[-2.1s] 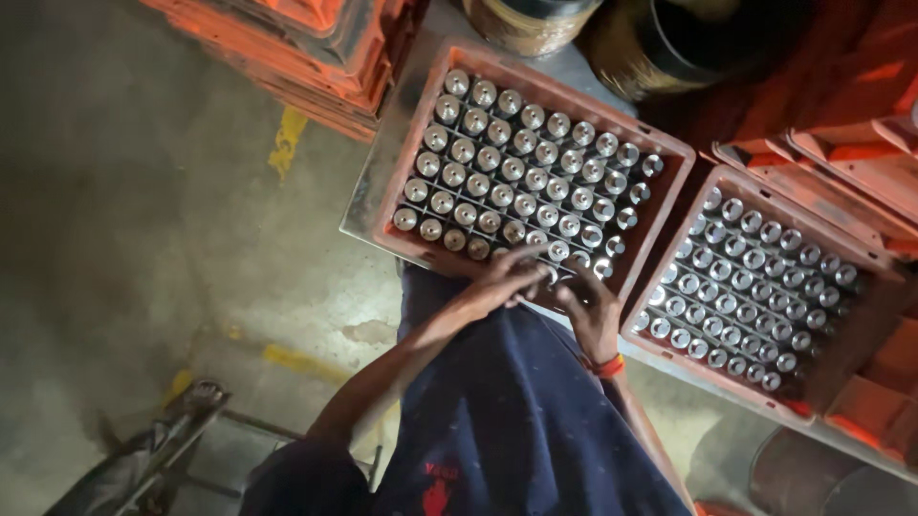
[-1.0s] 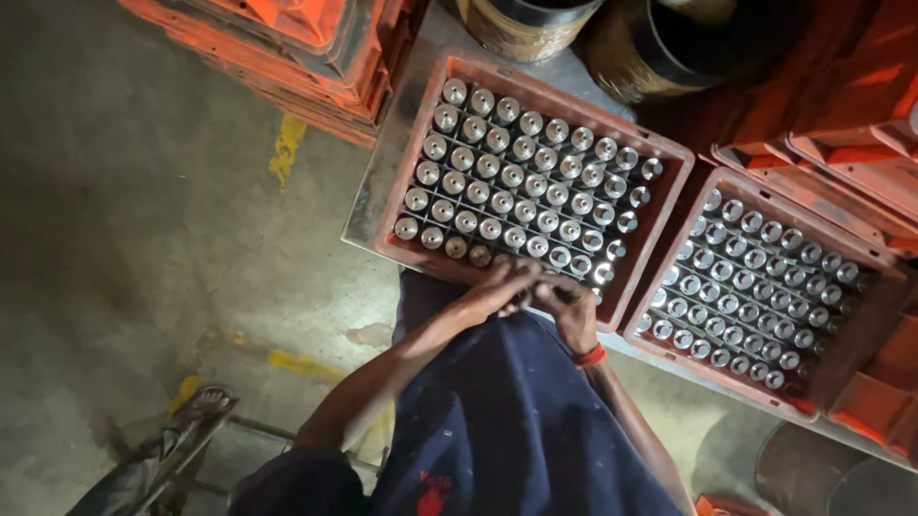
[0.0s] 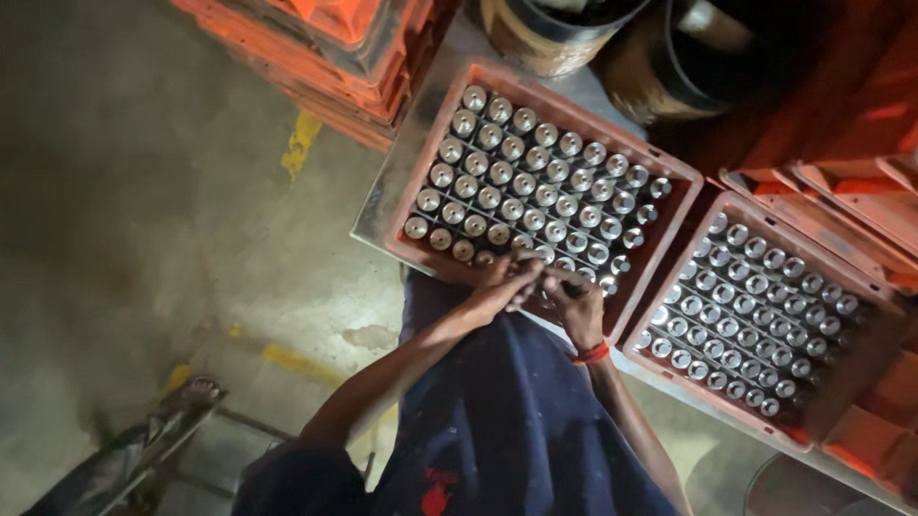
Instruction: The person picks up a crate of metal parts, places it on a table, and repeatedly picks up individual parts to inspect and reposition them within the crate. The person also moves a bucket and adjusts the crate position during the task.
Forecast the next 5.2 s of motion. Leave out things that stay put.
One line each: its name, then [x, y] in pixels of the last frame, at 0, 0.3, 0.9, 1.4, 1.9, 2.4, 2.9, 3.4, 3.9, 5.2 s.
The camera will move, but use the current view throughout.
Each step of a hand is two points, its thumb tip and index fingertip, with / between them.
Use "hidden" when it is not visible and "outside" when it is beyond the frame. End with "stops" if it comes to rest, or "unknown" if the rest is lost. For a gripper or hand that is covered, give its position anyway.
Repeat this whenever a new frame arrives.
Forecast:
handful of small black parts: [522, 287] [506, 269] [521, 283] [489, 271] [522, 285] [496, 274] [488, 272] [488, 272] [485, 276] [503, 282]
left hand: [535, 266]/[541, 259] [490, 245]/[518, 242] [527, 265]/[540, 253] [496, 243]/[504, 252] [532, 268]/[538, 261] [491, 241]/[512, 251] [480, 244]/[505, 254] [474, 250]/[500, 254] [480, 244]/[491, 257] [511, 260]/[523, 265]
right hand: [550, 278]/[550, 265] [597, 224]/[597, 216] [551, 262]/[550, 252] [603, 188]/[600, 184] [535, 274]/[537, 261] [618, 168]/[618, 156] [624, 166]/[624, 152] [617, 185]/[626, 177] [598, 185]/[594, 174] [543, 250]/[536, 231]

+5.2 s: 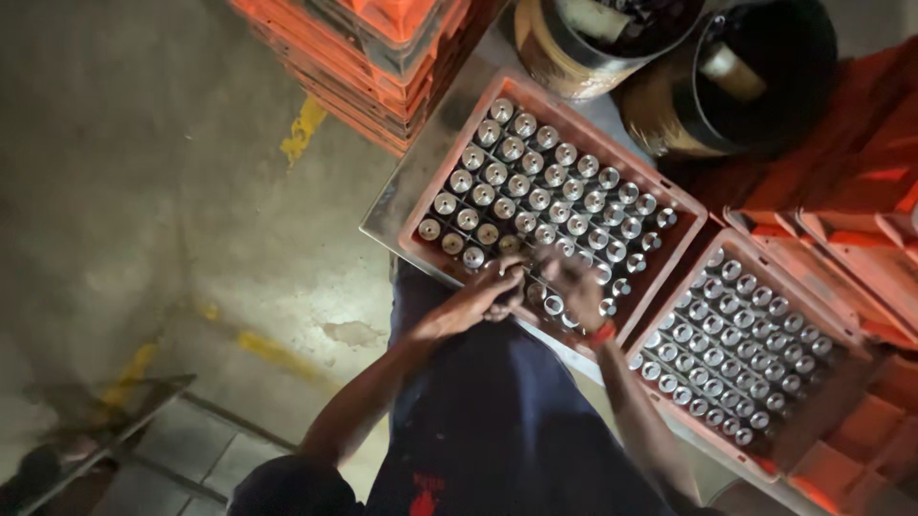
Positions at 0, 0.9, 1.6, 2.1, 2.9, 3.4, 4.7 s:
left hand: [517, 271]/[527, 277] [502, 253]/[520, 247] [467, 228]/[517, 233] [480, 247]/[524, 251] [479, 224]/[471, 210] [470, 218]/[457, 208] [487, 218]/[468, 212]
right hand: [547, 265]/[542, 246] [554, 242]/[553, 236] [572, 223]/[570, 214] [547, 271]/[551, 256] [676, 162]/[677, 150] [667, 80]/[665, 69] [757, 26]/[749, 37]

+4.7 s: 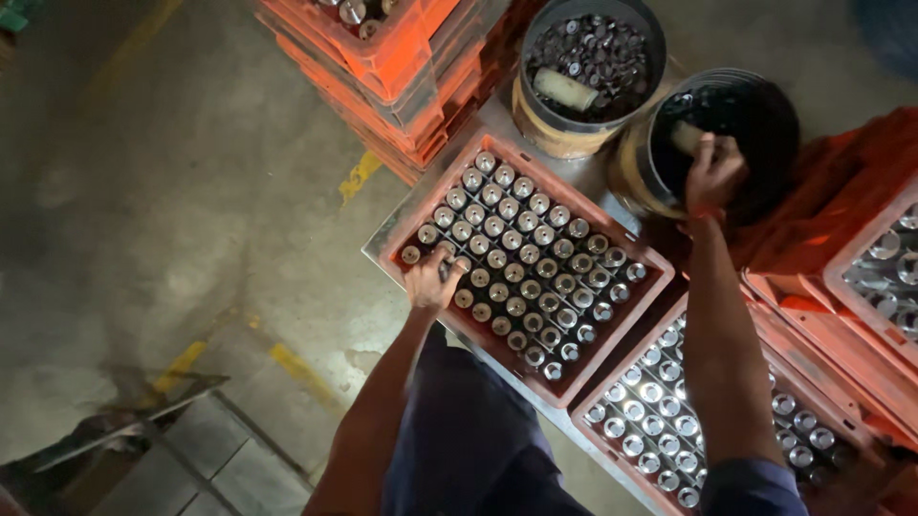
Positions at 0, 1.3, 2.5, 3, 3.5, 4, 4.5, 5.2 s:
handful of small black parts: [720, 148] [476, 325] [462, 319] [476, 319] [458, 316] [467, 291] [473, 312] [470, 303]
left hand: [469, 253]/[454, 247] [491, 295]/[500, 309] [472, 296]/[482, 303] [488, 317]/[503, 309] [470, 288]/[482, 298] [474, 264]/[486, 273] [481, 282]/[495, 299] [481, 286]/[488, 287]
right hand: [715, 103]/[713, 112] [534, 320]/[541, 306] [513, 348]/[517, 330] [520, 339]/[532, 323] [556, 266]/[561, 254] [570, 221]/[566, 207] [512, 287]/[513, 279] [544, 256]/[556, 244]

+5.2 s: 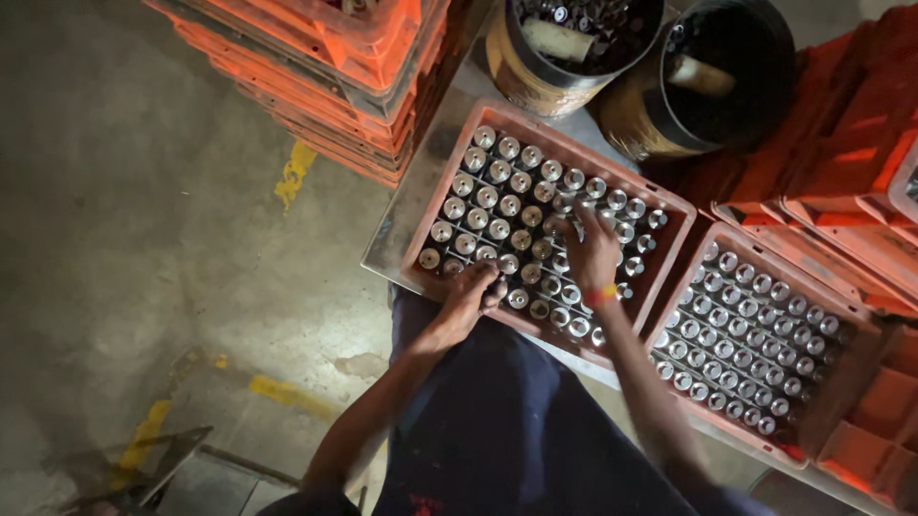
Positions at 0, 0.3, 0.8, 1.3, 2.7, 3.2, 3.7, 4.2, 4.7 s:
handful of small black parts: [491, 290] [504, 302] [473, 299] [499, 308] [480, 303] [491, 309] [473, 308] [489, 313] [459, 303]
left hand: [498, 269]/[505, 268] [506, 290]/[508, 278] [478, 273]/[490, 281] [507, 293]/[514, 289] [478, 281]/[494, 285] [498, 294]/[510, 282] [473, 283]/[487, 286] [501, 302]/[513, 290] [462, 278]/[475, 283]
right hand: [560, 223]/[567, 208] [527, 285]/[518, 278] [548, 231]/[546, 220] [513, 310]/[513, 294] [544, 283]/[545, 269] [531, 295]/[531, 278] [521, 311]/[524, 298] [522, 313]/[526, 287] [509, 297]/[511, 284]

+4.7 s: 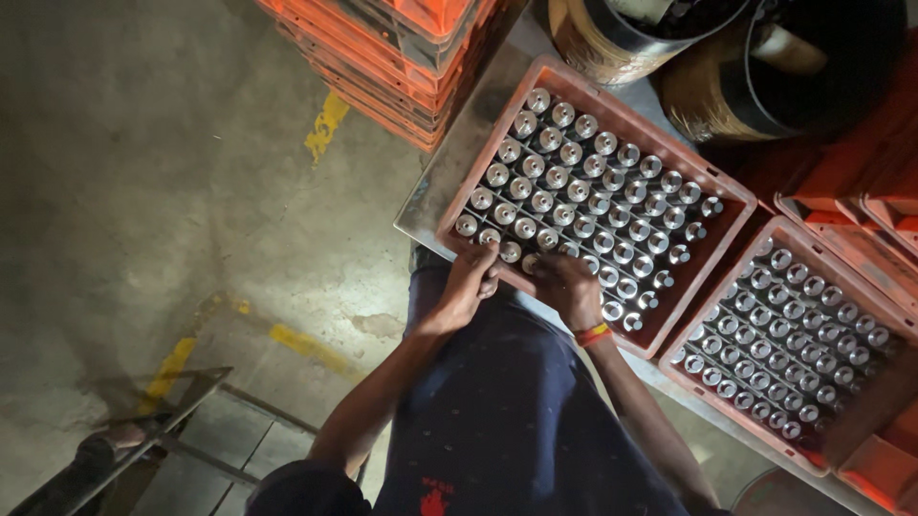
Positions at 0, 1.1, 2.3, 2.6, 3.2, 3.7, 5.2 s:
handful of small black parts: hidden hidden hidden hidden hidden [782, 83] [506, 257]
left hand: [494, 248]/[506, 255] [505, 253]/[519, 251] [490, 244]/[498, 253] [502, 242]/[510, 246] [491, 203]/[497, 209] [494, 192]/[501, 195] [511, 221]/[523, 228]
right hand: [540, 273]/[543, 259] [548, 260]/[550, 242] [569, 226]/[559, 215] [566, 217]/[570, 195] [724, 70]/[723, 66] [784, 45]/[765, 46] [589, 200]/[593, 188]

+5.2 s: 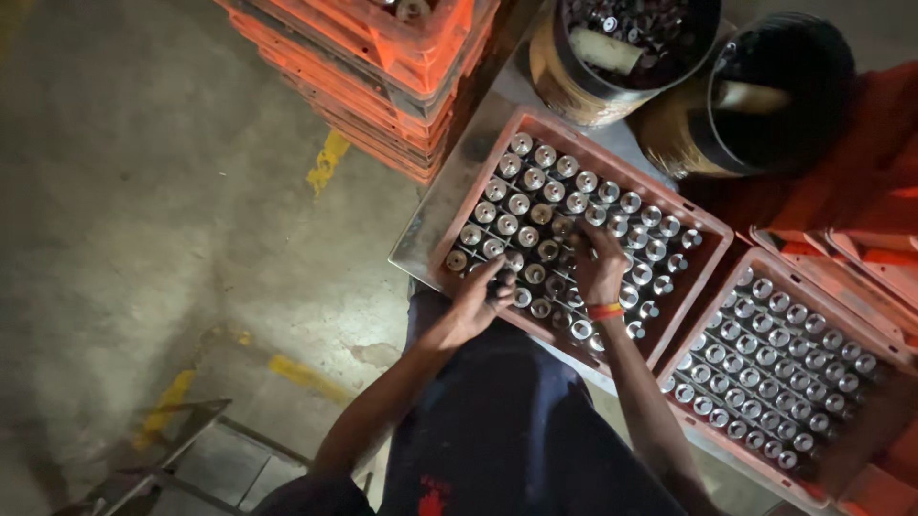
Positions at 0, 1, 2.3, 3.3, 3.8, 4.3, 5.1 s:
handful of small black parts: [496, 290] [487, 282] [486, 274] [458, 282] [499, 282] [456, 277] [470, 264]
left hand: [501, 255]/[513, 261] [489, 257]/[500, 263] [489, 244]/[499, 257] [451, 253]/[464, 269] [509, 264]/[513, 264] [448, 250]/[462, 253] [463, 238]/[480, 238]
right hand: [575, 234]/[578, 222] [582, 204]/[579, 196] [578, 176]/[576, 169] [567, 166]/[565, 154] [503, 279]/[505, 258] [556, 158]/[551, 149] [542, 168]/[536, 160]

